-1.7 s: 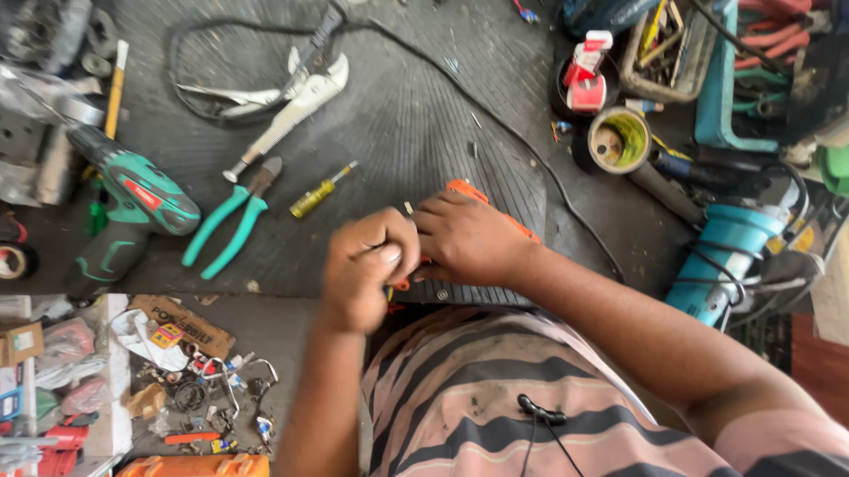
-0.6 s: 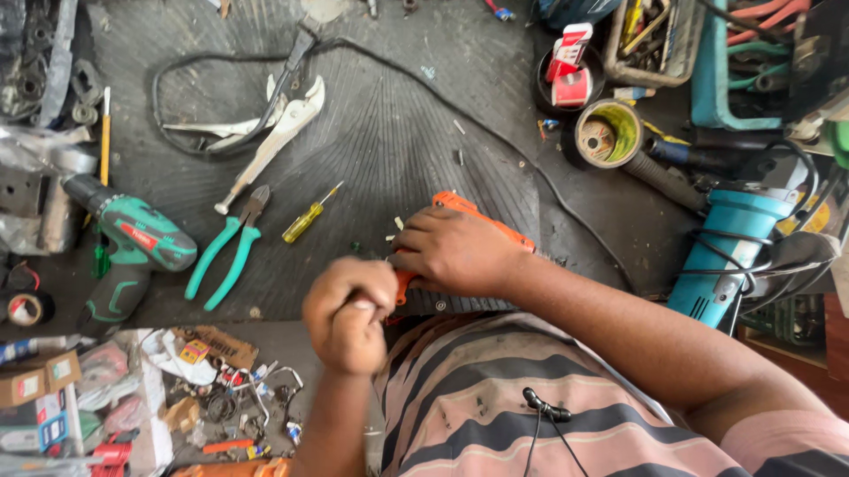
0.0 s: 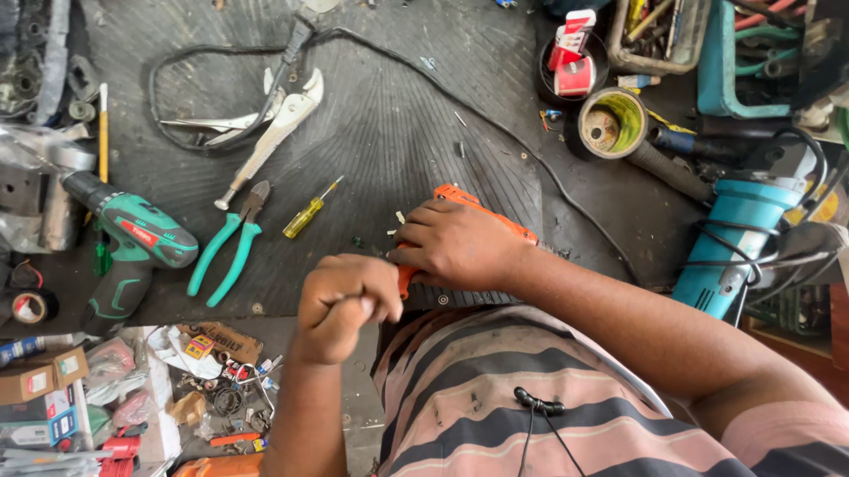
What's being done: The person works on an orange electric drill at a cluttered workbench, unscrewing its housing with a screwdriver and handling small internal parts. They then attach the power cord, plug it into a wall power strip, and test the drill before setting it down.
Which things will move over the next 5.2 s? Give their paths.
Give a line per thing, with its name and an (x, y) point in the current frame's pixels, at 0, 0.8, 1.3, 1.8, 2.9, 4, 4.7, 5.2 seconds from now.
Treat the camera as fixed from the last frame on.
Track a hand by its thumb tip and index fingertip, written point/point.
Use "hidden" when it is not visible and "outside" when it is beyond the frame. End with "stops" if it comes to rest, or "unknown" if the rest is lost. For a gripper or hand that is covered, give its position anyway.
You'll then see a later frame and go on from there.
orange electric drill: (460, 212) (464, 212) (464, 214) (452, 228) (439, 229) (432, 226) stops
green-handled screwdriver: hidden (382, 317) hidden hidden (361, 266) (346, 260) (386, 203) (383, 204)
left hand: (376, 300)/(391, 310) (401, 299)/(408, 299) (373, 288)/(385, 296) (383, 248)/(398, 254) (353, 269)/(376, 263) (364, 260)/(326, 222) (403, 211)/(373, 181) (404, 211)/(371, 183)
right hand: (418, 281)/(395, 255) (420, 279)/(403, 258) (422, 284)/(408, 261) (424, 273)/(425, 240) (455, 258)/(476, 191) (428, 241)/(439, 173) (437, 239)/(437, 196) (435, 240)/(437, 194)

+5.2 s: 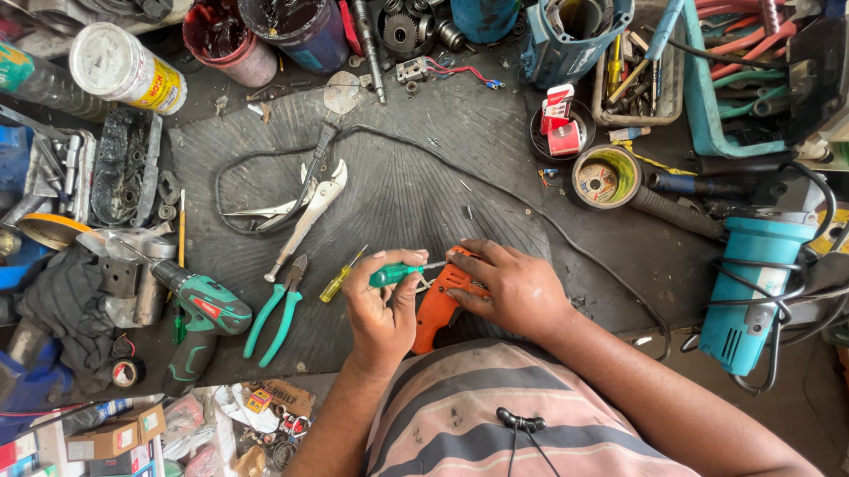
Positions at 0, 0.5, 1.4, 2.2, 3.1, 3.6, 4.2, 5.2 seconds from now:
orange electric drill: (448, 286) (461, 281) (457, 290) (462, 295) (459, 292) (459, 292) (479, 288) (459, 265)
green-handled screwdriver: (398, 273) (436, 256) (445, 265) (438, 267) (456, 257) (449, 253) (441, 248) hidden
left hand: (418, 276)/(386, 257) (453, 276)/(458, 241) (451, 283)/(458, 243) (466, 273)/(457, 230) (454, 258)/(471, 228) (445, 259)/(463, 230) (456, 254)/(471, 267) (464, 290)/(458, 303)
right hand: (454, 297)/(452, 254) (459, 297)/(463, 243) (444, 284)/(438, 258) (450, 274)/(461, 247) (459, 274)/(444, 251) (451, 270)/(462, 246) (468, 291)/(468, 251) (464, 297)/(460, 253)

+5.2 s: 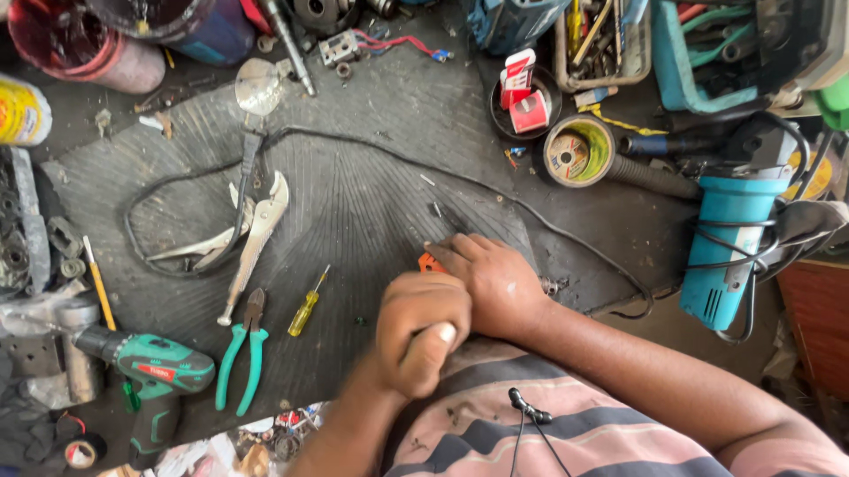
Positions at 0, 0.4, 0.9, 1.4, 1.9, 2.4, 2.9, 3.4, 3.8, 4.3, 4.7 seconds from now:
orange electric drill: (431, 265) (430, 261) (430, 260) (456, 284) (420, 291) (422, 291) (424, 293) (429, 296) (435, 305) (457, 289) (445, 293)
green-handled screwdriver: hidden hidden hidden hidden (357, 314) (361, 332) (341, 305) (365, 327) (405, 333) hidden hidden
left hand: (450, 325)/(444, 332) (450, 323)/(443, 330) (449, 319)/(440, 333) (428, 297)/(419, 310) (371, 308)/(340, 290) (370, 331)/(331, 323) (348, 301)/(307, 282) (378, 326)/(354, 310) (416, 330)/(412, 317) (438, 360)/(451, 332) (431, 337)/(456, 319)
right hand: (442, 298)/(429, 252) (438, 298)/(430, 248) (437, 299)/(428, 250) (438, 292)/(425, 249) (427, 302)/(424, 237) (421, 304)/(423, 236) (422, 308)/(424, 238) (422, 312)/(432, 236) (432, 315)/(428, 251) (435, 316)/(433, 270) (442, 306)/(434, 277)

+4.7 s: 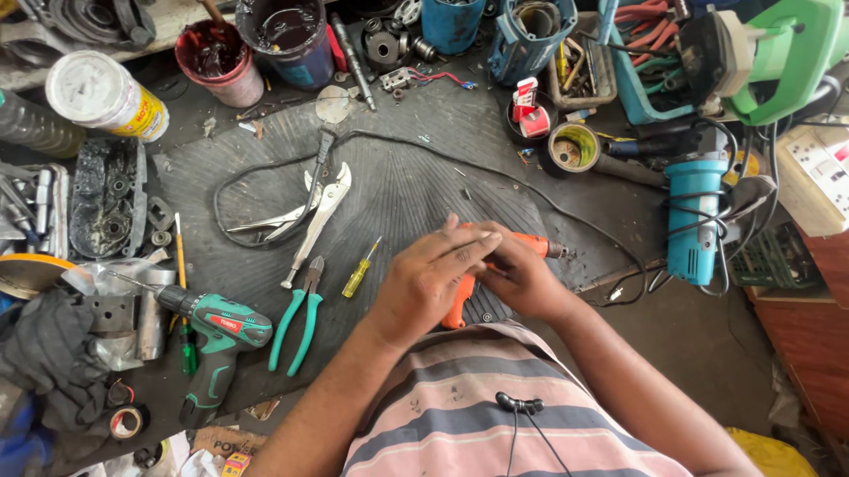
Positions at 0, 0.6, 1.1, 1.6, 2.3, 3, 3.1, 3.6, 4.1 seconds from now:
green-handled screwdriver: hidden hidden hidden hidden (460, 246) (466, 205) (453, 210) (470, 240) (469, 259)
left hand: (475, 267)/(499, 234) (482, 262)/(494, 232) (483, 276)/(501, 249) (477, 259)/(485, 230) (461, 240)/(475, 246) (465, 200)/(477, 204) (451, 202)/(465, 204) (467, 247)/(478, 247) (465, 257)/(473, 256)
right hand: (472, 275)/(465, 248) (469, 277)/(467, 254) (466, 267)/(474, 244) (464, 271)/(469, 245) (491, 279)/(475, 257) (487, 277)/(480, 243) (487, 273)/(480, 239) (491, 303)/(477, 246) (495, 292)/(475, 235)

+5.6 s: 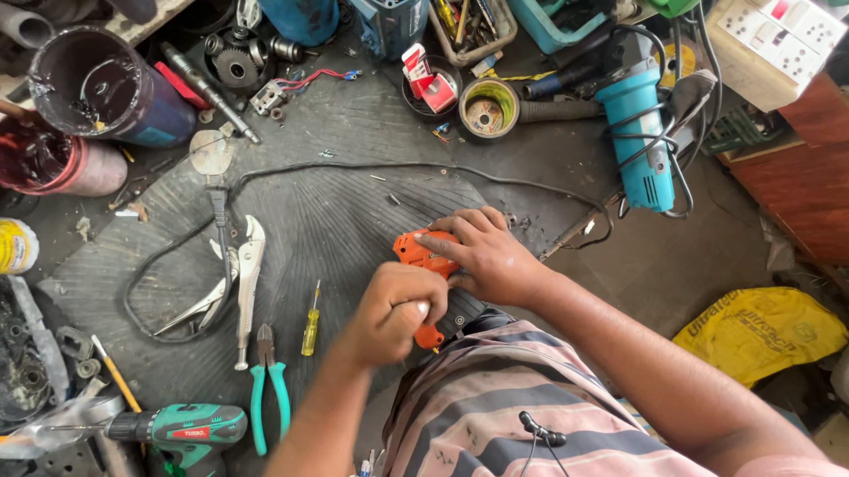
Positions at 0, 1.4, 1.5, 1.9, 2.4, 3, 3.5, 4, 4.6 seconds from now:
orange electric drill: (424, 257) (426, 253) (426, 251) (420, 248) (419, 248) (413, 246) stops
green-handled screwdriver: hidden (411, 304) (429, 292) (443, 278) (456, 274) (483, 259) hidden hidden (475, 272)
left hand: (425, 302)/(428, 310) (422, 301)/(413, 273) (432, 294)/(422, 269) (449, 281)/(437, 263) (467, 279)/(453, 257) (513, 296)/(501, 261) (495, 285)/(491, 248) (484, 277)/(489, 248) (487, 277)/(490, 239)
right hand: (453, 287)/(417, 240) (462, 269)/(443, 220) (461, 270)/(440, 221) (456, 267)/(439, 224) (455, 268)/(436, 223) (449, 265)/(451, 241) (475, 272)/(455, 259) (470, 280)/(456, 268) (475, 274)/(453, 250)

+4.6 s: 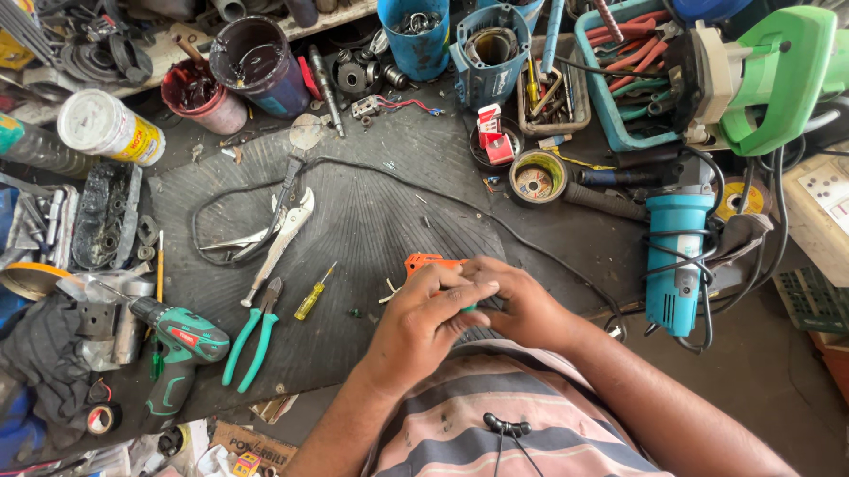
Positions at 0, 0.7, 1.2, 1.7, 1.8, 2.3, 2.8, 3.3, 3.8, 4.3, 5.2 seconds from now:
orange electric drill: (430, 268) (427, 262) (438, 270) (428, 267) (442, 272) (477, 274) (468, 286) (470, 283) (474, 283) (466, 282) (466, 269)
green-handled screwdriver: (468, 307) (467, 315) (466, 320) (460, 304) (460, 309) hidden hidden hidden (515, 246) (470, 231) (452, 252)
left hand: (479, 318)/(492, 283) (469, 314)/(492, 282) (472, 336)/(495, 296) (461, 317)/(478, 287) (462, 319)/(469, 283) (459, 310)/(470, 282) (458, 302)/(465, 254) (472, 305)/(471, 243) (477, 274)/(485, 255) (463, 259)/(463, 254) (459, 263)/(459, 227)
right hand: (476, 317)/(463, 286) (464, 321)/(465, 296) (468, 316)/(459, 306) (464, 309)/(457, 285) (467, 321)/(460, 289) (462, 414)/(475, 385) (429, 346)/(449, 351) (498, 328)/(475, 319) (547, 220)/(516, 249) (484, 203)/(463, 233) (461, 280)/(450, 253)

